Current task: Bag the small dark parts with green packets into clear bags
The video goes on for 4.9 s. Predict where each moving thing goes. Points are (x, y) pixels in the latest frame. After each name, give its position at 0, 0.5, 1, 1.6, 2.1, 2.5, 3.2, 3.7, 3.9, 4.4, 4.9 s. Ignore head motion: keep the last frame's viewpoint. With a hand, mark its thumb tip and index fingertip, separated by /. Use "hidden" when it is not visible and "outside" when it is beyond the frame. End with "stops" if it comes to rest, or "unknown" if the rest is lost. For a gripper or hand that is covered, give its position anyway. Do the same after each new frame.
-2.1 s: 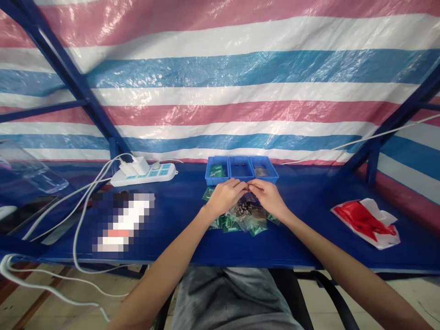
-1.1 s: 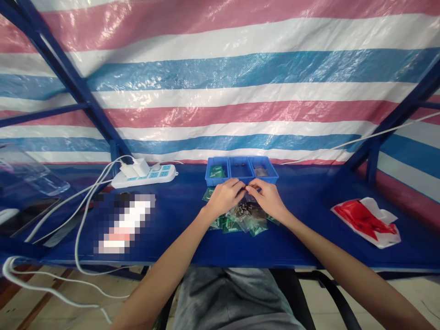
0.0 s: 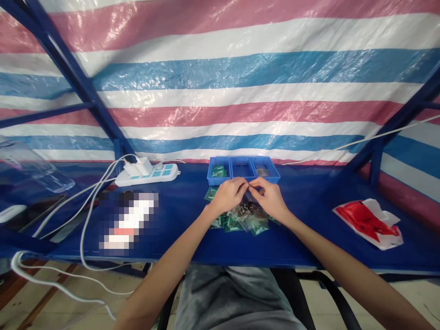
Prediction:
small dark part: (248, 185) (250, 161) hidden hidden hidden hidden hidden hidden hidden hidden hidden
small clear bag: hidden (250, 196) (250, 195) (250, 194) (252, 185) (246, 186) (245, 184) (242, 185) (241, 186) (245, 180) (241, 183)
left hand: (246, 185)/(247, 190) (234, 170)/(238, 168) (225, 187)/(230, 187) (231, 191)/(233, 191) (244, 190)/(249, 187) (242, 188)/(243, 189) (240, 189)/(245, 184) (239, 186)/(239, 184) (239, 185)/(239, 184) (239, 186)/(243, 178) (237, 187)/(240, 186)
right hand: (251, 189)/(249, 188) (253, 164)/(249, 160) (245, 198)/(243, 194) (257, 192)/(253, 196) (253, 180)/(254, 180) (247, 181)/(246, 184) (247, 182)/(248, 188) (250, 187)/(243, 182) (244, 188)/(242, 188) (247, 187)/(246, 188) (243, 186)/(243, 187)

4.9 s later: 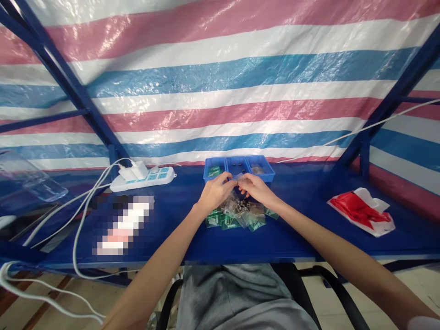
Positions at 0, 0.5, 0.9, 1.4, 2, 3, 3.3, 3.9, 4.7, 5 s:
small clear bag: (236, 181) (238, 181) (240, 178) (236, 178) (240, 178) (240, 177) (239, 178) (257, 169) stops
right hand: (239, 183)/(239, 184) (239, 183)/(238, 184) (242, 177)/(243, 183) (243, 182)/(237, 178) (241, 182)/(241, 174) (242, 179)/(244, 183) (242, 178)/(240, 182) (264, 167)/(262, 162) (249, 194)/(245, 197) (244, 190)/(242, 192)

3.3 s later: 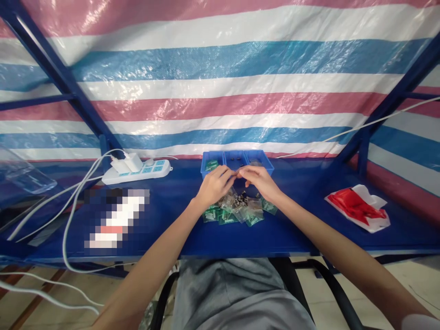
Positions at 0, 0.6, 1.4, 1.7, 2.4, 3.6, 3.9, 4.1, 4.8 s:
small clear bag: (237, 173) (256, 164) stops
small dark part: hidden hidden (241, 190) (240, 185) (236, 182) (237, 177) stops
left hand: (235, 178)/(236, 177) (228, 179)/(228, 179) (224, 180)/(227, 180) (226, 181)/(231, 180) (237, 186)/(233, 185) (235, 180)/(238, 177) (237, 181)/(236, 177) (236, 180)/(236, 176) (236, 176)/(236, 182)
right hand: (240, 173)/(239, 177) (263, 163)/(261, 157) (246, 190)/(242, 193) (242, 185)/(239, 187) (239, 182)/(236, 181) stops

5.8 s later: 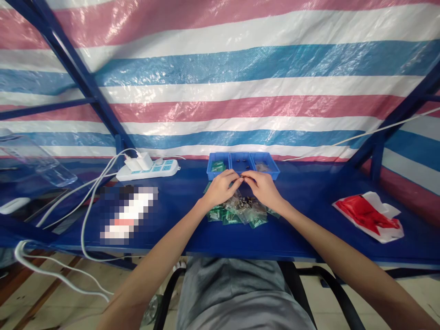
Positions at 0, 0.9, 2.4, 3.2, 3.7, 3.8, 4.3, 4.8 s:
small dark part: (242, 177) (241, 177) (248, 160) hidden hidden hidden hidden hidden
left hand: (243, 179)/(240, 186) (241, 178)/(243, 176) (230, 175)/(233, 172) (221, 182)/(226, 182) (227, 184)/(222, 185) (227, 184)/(222, 183) (229, 178)/(228, 181) (227, 170)/(226, 170)
right hand: (246, 178)/(239, 178) (243, 178)/(243, 186) (249, 158)/(248, 156) (237, 196)/(231, 190) (236, 198)/(229, 190) (236, 199)/(229, 190) (236, 197)/(230, 192) (238, 194)/(232, 189)

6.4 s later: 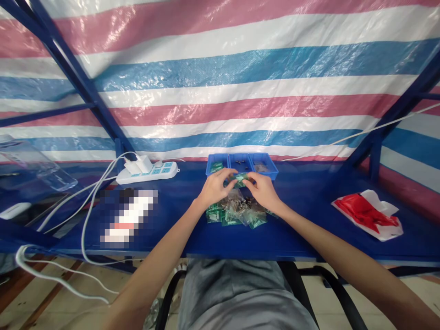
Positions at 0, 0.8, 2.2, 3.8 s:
left hand: (236, 182)/(237, 175) (234, 180)/(238, 177) (237, 181)/(240, 177) (230, 172)/(231, 172)
right hand: (243, 181)/(247, 187) (246, 175)/(244, 181) (244, 180)/(243, 178) (246, 177)/(242, 172)

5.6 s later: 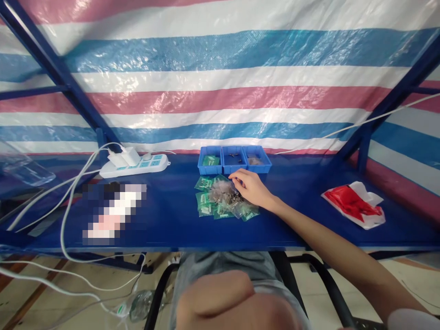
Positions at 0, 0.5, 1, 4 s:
right hand: (235, 181)/(228, 181) (235, 181)/(227, 181) (237, 188)/(238, 191) (240, 190)/(242, 194)

